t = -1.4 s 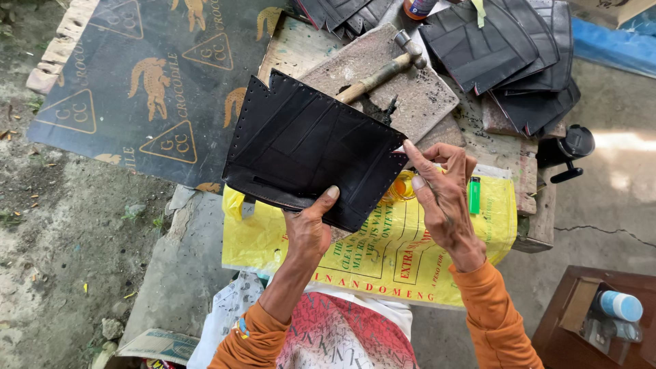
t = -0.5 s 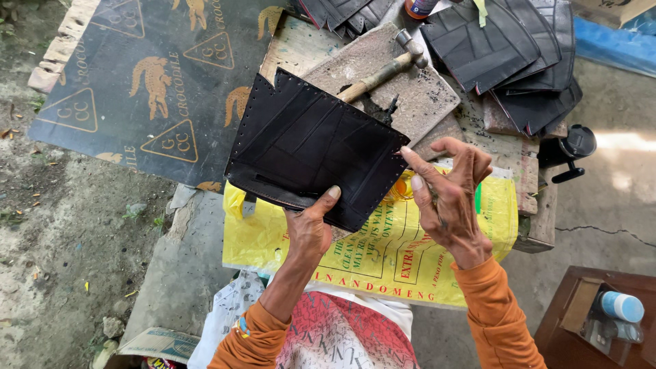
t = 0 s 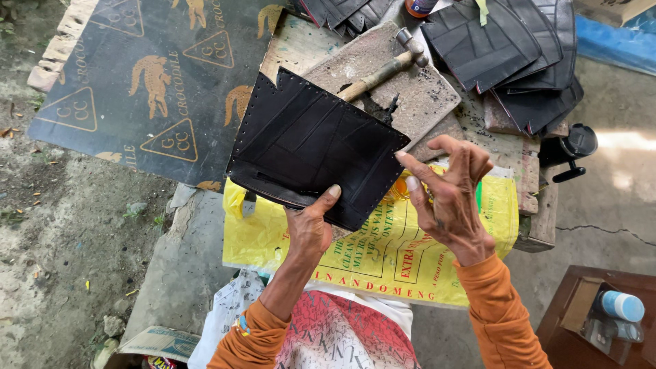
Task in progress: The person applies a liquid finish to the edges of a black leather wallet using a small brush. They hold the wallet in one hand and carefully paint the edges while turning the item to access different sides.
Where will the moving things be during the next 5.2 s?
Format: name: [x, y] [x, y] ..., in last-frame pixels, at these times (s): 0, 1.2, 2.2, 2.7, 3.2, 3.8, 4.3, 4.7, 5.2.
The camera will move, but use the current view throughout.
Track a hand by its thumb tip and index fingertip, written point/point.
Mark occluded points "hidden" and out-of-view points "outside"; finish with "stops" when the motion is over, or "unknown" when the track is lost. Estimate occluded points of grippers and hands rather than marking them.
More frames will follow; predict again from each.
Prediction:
right hand: [412, 182]/[401, 159] [428, 179]/[414, 159] [415, 180]/[401, 158] [424, 173]/[412, 149] [430, 189]/[412, 193] [433, 184]/[407, 164] [421, 186]/[388, 156] [440, 174]/[404, 144] [427, 179]/[395, 157]

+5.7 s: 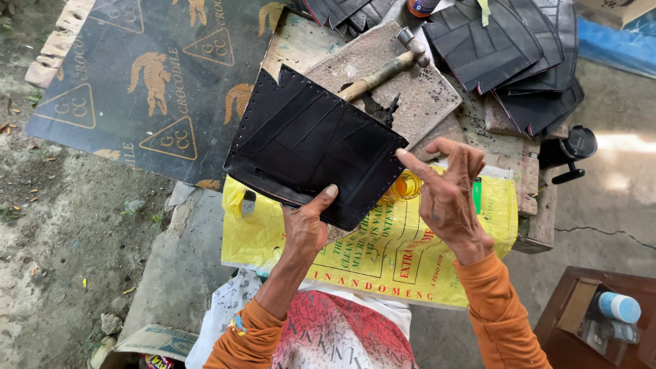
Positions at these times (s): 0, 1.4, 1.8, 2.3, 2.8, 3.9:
left hand: [335, 191]/[310, 164] [333, 190]/[322, 183] [334, 190]/[320, 180] [330, 190]/[313, 177] [334, 190]/[319, 179] [334, 191]/[314, 172]
right hand: [427, 176]/[400, 154] [445, 192]/[399, 155] [448, 194]/[409, 152] [417, 210]/[412, 198] [422, 192]/[425, 169] [427, 185]/[412, 159]

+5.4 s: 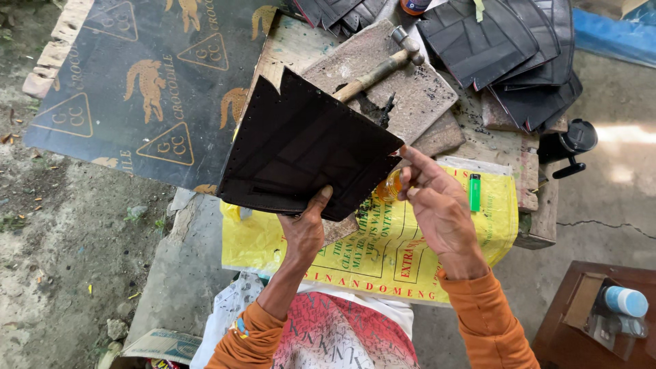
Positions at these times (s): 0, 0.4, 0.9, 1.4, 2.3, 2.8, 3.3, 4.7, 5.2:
black leather wallet: [305, 149] [309, 149] [308, 150] [317, 155] [341, 153] [340, 152] [341, 150] [338, 145] [342, 143]
left hand: [331, 191]/[320, 181] [329, 191]/[316, 178] [318, 183]/[299, 159] [328, 184]/[318, 165] [350, 175]/[347, 161] [350, 173]/[346, 161] [351, 172]/[349, 160] [345, 166]/[343, 160] [349, 164]/[351, 158]
right hand: [413, 195]/[402, 151] [426, 193]/[409, 154] [434, 202]/[406, 186] [434, 197]/[415, 195] [406, 149]/[426, 118] [410, 158]/[418, 130] [407, 171]/[407, 138] [415, 201]/[410, 194] [399, 200]/[384, 175]

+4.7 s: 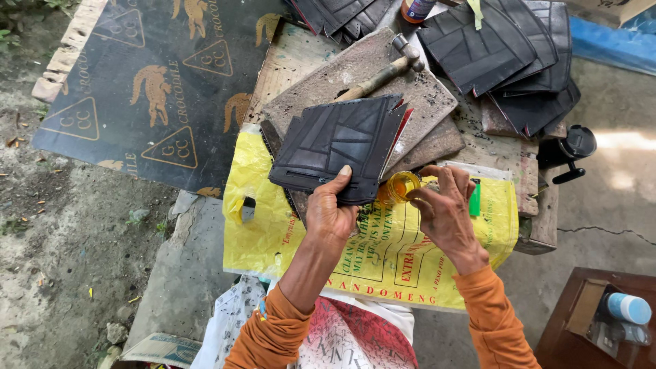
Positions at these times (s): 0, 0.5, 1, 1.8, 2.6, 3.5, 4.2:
black leather wallet: [338, 148] [343, 145] [344, 146] [342, 156] [305, 149] [288, 150] [307, 153]
left hand: [345, 168]/[344, 162] [349, 166]/[351, 160] [350, 167]/[350, 160] [350, 179]/[337, 160] [329, 192]/[304, 170] [312, 191]/[281, 167] [332, 196]/[300, 170]
right hand: [414, 203]/[409, 196] [399, 201]/[384, 176] [417, 203]/[387, 195] [425, 179]/[413, 150] [429, 205]/[403, 192] [427, 175]/[414, 175] [418, 178]/[407, 150]

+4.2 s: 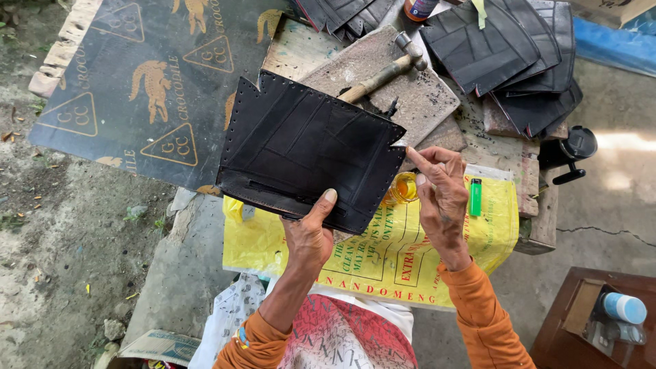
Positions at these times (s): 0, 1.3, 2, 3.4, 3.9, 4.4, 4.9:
black leather wallet: [309, 152] [315, 147] [316, 145] [314, 133] [317, 137] stops
left hand: [334, 196]/[301, 169] [340, 190]/[314, 165] [341, 186]/[316, 164] [340, 171]/[316, 151] [341, 171]/[310, 148] stops
right hand: [421, 178]/[411, 150] [430, 181]/[409, 161] [421, 190]/[389, 186] [403, 200]/[394, 164] [412, 205]/[383, 193] [413, 201]/[383, 190] [417, 207]/[384, 201]

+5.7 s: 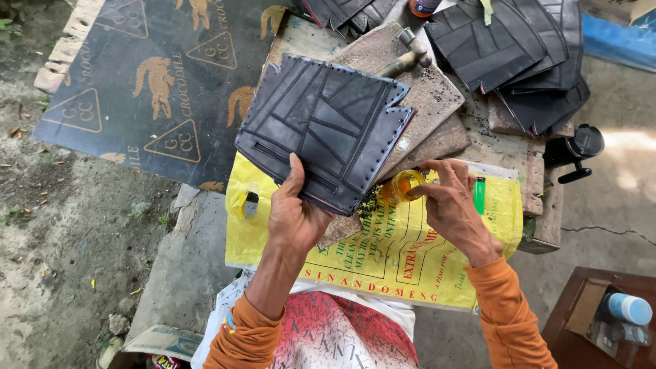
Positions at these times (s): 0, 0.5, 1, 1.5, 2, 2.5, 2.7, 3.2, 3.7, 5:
black leather wallet: [323, 131] [326, 137] [337, 139] [338, 139] [337, 139] [336, 139] [344, 139] [363, 155] [402, 139] [337, 231]
left hand: [291, 160]/[317, 149] [333, 166]/[338, 155] [350, 167]/[350, 156] [352, 166]/[349, 153] [348, 160]/[348, 154] [349, 161]/[340, 150] [351, 164]/[340, 150] [324, 165]/[361, 158] [355, 197]/[348, 113] [334, 192]/[351, 174]
right hand: [431, 199]/[411, 197] [416, 199]/[412, 190] [404, 162]/[425, 115] [402, 167]/[394, 138] [405, 195]/[375, 191] [425, 207]/[418, 189] [458, 173]/[468, 141] [414, 142]/[397, 110] [459, 124]/outside [437, 190]/[410, 186]

